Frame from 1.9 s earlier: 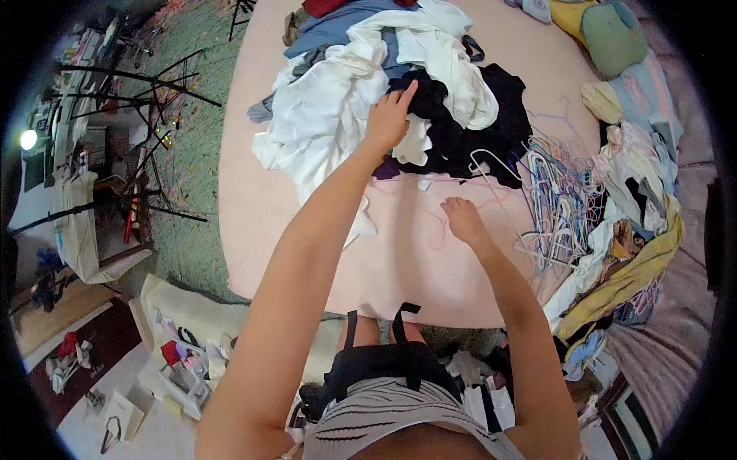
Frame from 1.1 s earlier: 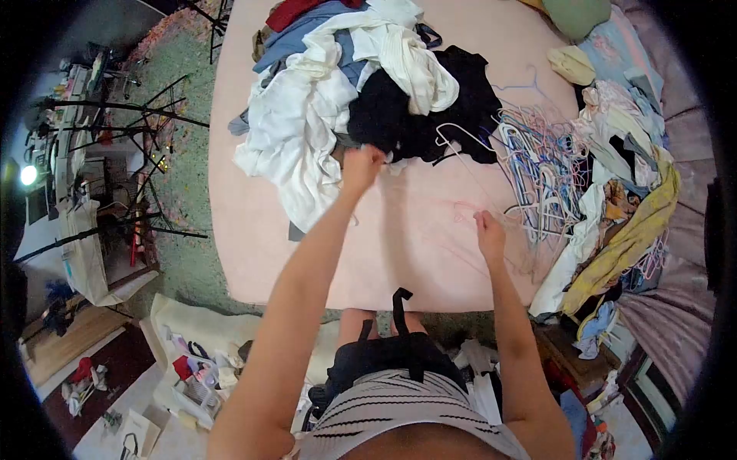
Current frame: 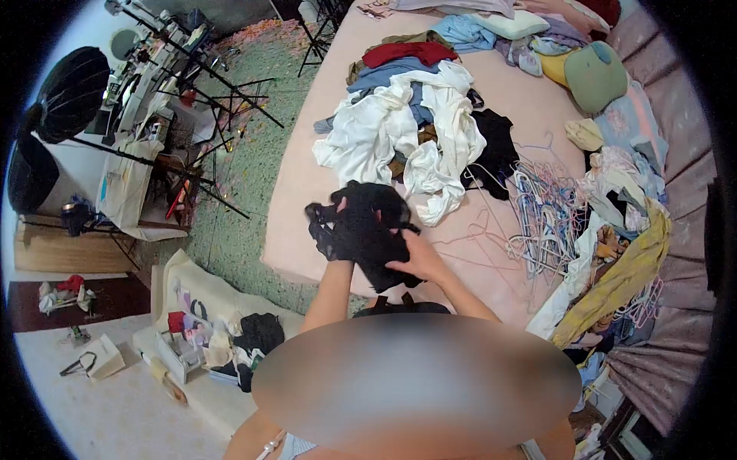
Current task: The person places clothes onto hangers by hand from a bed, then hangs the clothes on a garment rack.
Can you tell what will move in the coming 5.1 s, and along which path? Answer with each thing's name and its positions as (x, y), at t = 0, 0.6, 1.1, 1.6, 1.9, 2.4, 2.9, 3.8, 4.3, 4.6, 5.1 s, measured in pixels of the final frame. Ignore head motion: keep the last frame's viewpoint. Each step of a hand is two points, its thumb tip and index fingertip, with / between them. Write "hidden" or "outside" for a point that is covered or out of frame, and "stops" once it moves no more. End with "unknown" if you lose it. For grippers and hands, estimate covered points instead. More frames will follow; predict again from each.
black sleeveless top: (366, 230) (405, 241) (379, 246) (371, 286) (385, 292) (357, 252) (353, 226) (433, 241) (455, 238) (456, 231) (450, 230)
left hand: (341, 203)/(358, 194) (359, 208)/(379, 214) (352, 207)/(353, 192) (391, 222)/(380, 186) (385, 206)/(387, 206) (269, 173)/(286, 182) (199, 174)/(211, 160) (382, 215)/(386, 220) (440, 245)/(439, 250) (440, 232)/(440, 237) (421, 228)/(424, 233)
right hand: (390, 263)/(395, 233) (467, 218)/(464, 212) (432, 194)/(423, 177) (398, 205)/(375, 194) (393, 196)/(384, 173) (410, 211)/(411, 193) (466, 179)/(467, 178) (499, 276)/(493, 265) (521, 255)/(519, 257) (520, 239)/(516, 241) (530, 239)/(524, 233)

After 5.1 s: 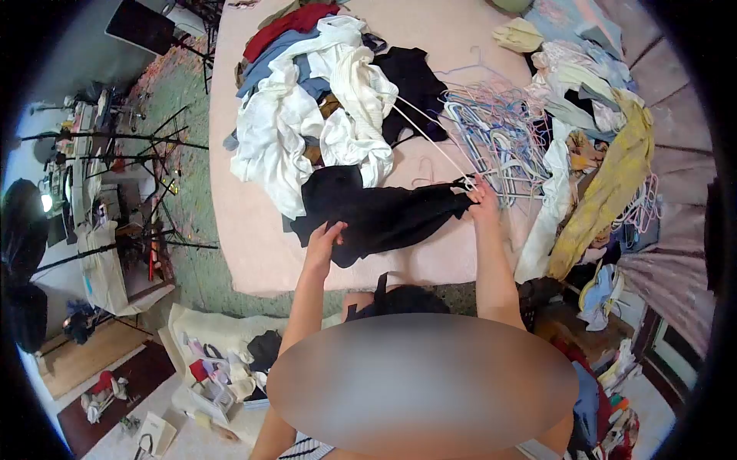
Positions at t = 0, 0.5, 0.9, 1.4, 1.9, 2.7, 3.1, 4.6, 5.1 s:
black sleeveless top: (371, 216) (370, 215) (381, 223) (388, 224) (377, 229) (363, 234) (362, 243) (244, 332) (242, 331)
thin pink hanger: (435, 175) (435, 175) (435, 175) (435, 175) (435, 175) (435, 175) (421, 215) (258, 255) (226, 234)
pale pink-white notched hanger: (428, 129) (421, 147) (424, 156) (424, 156) (424, 156) (424, 156) (424, 156) hidden hidden
left hand: (341, 224)/(347, 227) (341, 222)/(346, 225) (372, 245)/(374, 251) (387, 240)/(386, 256) (359, 238)/(361, 254) (326, 271)/(329, 286) (322, 282)/(324, 298) (172, 286)/(178, 267) (174, 294)/(169, 281)
right hand: (485, 177)/(476, 172) (459, 186)/(458, 190) (483, 232)/(480, 233) (472, 209)/(487, 204) (458, 230)/(464, 240) (419, 232)/(427, 230) (418, 224)/(426, 224) (268, 322)/(270, 311) (253, 278)/(255, 253)

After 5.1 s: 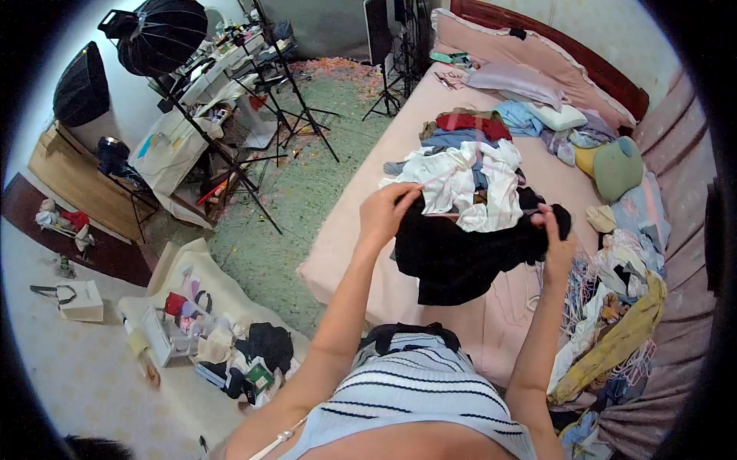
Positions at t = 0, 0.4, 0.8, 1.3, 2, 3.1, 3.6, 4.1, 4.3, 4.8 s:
black sleeveless top: (461, 255) (472, 263) (452, 262) (449, 259) (428, 242) (400, 271) (400, 278) (399, 275) (396, 275) (346, 292)
thin pink hanger: (478, 201) (467, 202) (471, 206) (465, 199) (492, 142) (425, 189) (435, 193) (425, 197) (423, 174) (372, 212)
left hand: (419, 197)/(419, 188) (399, 199)/(402, 193) (409, 202)/(409, 196) (399, 191)/(388, 178) (391, 240)/(392, 238) (354, 195)/(348, 192) (354, 196)/(355, 196) (341, 192)/(318, 180) (388, 241)/(382, 223) (315, 281)/(309, 277)
right hand: (548, 213)/(542, 209) (571, 218)/(567, 207) (526, 230)/(529, 226) (528, 223)/(529, 223) (554, 196)/(547, 198) (493, 215)/(496, 212) (498, 216)/(499, 213) (491, 217)/(492, 215) (489, 201)/(489, 200) (421, 232)/(420, 234)

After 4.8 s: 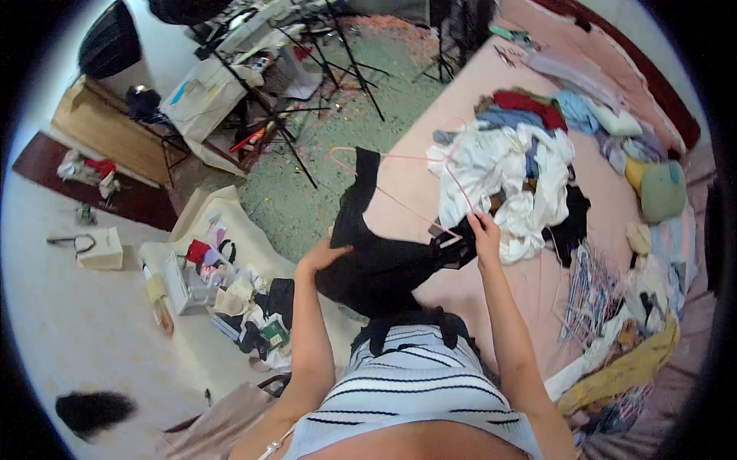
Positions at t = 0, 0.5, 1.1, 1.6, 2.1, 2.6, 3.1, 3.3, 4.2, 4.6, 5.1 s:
black sleeveless top: (380, 267) (417, 241) (415, 241) (415, 249) stops
white blouse: (481, 167) (481, 167) (481, 167) (481, 167) (493, 158) (566, 158) (593, 233) (629, 252) (615, 290) (582, 272) (534, 251)
thin pink hanger: (420, 184) (458, 199) (445, 199) (455, 200) (455, 200) (455, 200) (455, 200) (455, 200) hidden hidden hidden
left hand: (348, 250)/(342, 244) (388, 240)/(387, 239) (424, 243)/(421, 241) (446, 259)/(442, 257) (460, 246)/(456, 244) (501, 217)/(496, 212) (585, 185)/(593, 192) (612, 190)/(620, 199) (563, 201)/(572, 189) (523, 189)/(530, 188) (495, 182)/(498, 175)
right hand: (470, 216)/(468, 218) (474, 222)/(476, 227) (465, 217)/(471, 216) (496, 199)/(499, 193) (532, 155)/(526, 151) (650, 181)/(644, 166) (534, 333)/(529, 321) (613, 284)/(613, 270) (628, 264)/(634, 256) (595, 274)/(592, 273) (516, 329)/(519, 333)

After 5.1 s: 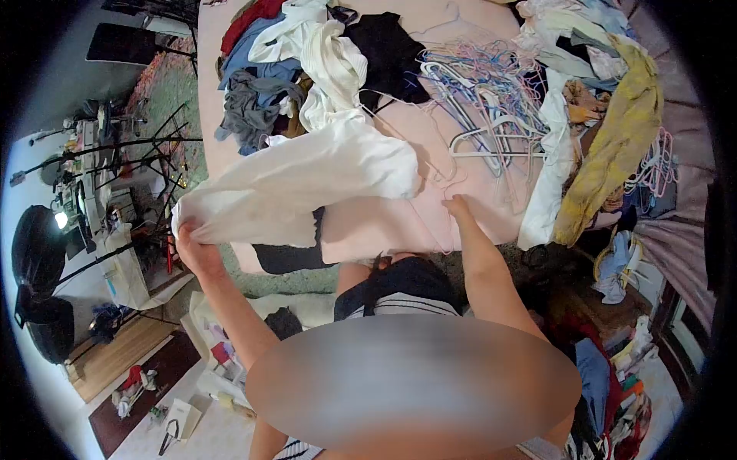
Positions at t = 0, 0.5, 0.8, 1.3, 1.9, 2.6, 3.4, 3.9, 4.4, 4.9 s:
white blouse: (311, 178) (322, 172) (319, 169) (311, 175) (299, 192) (288, 224) (285, 220) (271, 231) (257, 212) (255, 218)
pale pink-white notched hanger: (409, 124) (409, 124) (405, 115) (412, 119) (375, 115) (283, 122) (239, 107) (242, 130) (232, 105) (233, 123)
left hand: (187, 222)/(189, 207) (218, 206)/(221, 193) (220, 186)/(228, 174) (203, 181)/(215, 167) (193, 201)/(207, 182) (203, 214)/(206, 202) (167, 233)/(177, 233) (174, 227)/(182, 230) (135, 241)/(143, 227) (143, 259)/(146, 239)
right hand: (439, 202)/(452, 197) (441, 166)/(447, 170) (441, 133)/(436, 135) (454, 154)/(445, 153) (458, 143)/(445, 144) (379, 101)/(382, 77) (363, 132)/(383, 104) (319, 143)/(334, 106) (329, 68)/(335, 59) (323, 97)/(331, 92)

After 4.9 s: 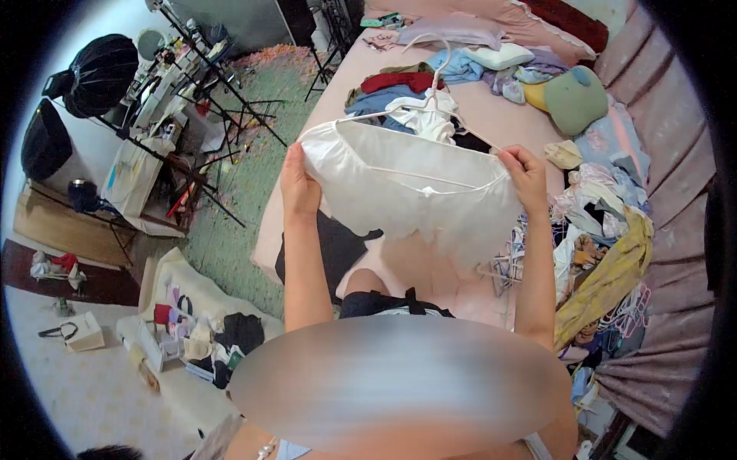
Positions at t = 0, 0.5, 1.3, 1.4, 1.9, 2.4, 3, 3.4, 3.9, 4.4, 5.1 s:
white blouse: (409, 190) (303, 226) (324, 236) (326, 236) (333, 234) stops
small white top: (415, 186) (415, 186) (415, 186) (415, 186) (415, 186) (415, 186) (418, 190) (419, 199) (404, 209) (407, 233) (430, 248)
pale pink-white notched hanger: (415, 136) (271, 174) (344, 198) (348, 196) stops
left hand: (295, 145)/(310, 138) (283, 230)/(281, 226) (286, 232)/(281, 227) (287, 227)/(284, 224) (340, 239)/(342, 238) (421, 241)/(420, 233) (415, 238)/(420, 228) (412, 262)/(413, 263) (400, 270)/(401, 276) (403, 232)/(404, 235) (402, 240)/(403, 246)
right hand: (500, 156)/(501, 157) (340, 183)/(338, 186) (363, 204)/(365, 209) (361, 202)/(365, 205) (424, 275)/(433, 278) (448, 286)/(451, 287) (428, 246)/(428, 246) (414, 249)/(421, 248) (405, 244)/(407, 241) (419, 235)/(417, 236) (443, 297)/(457, 298)

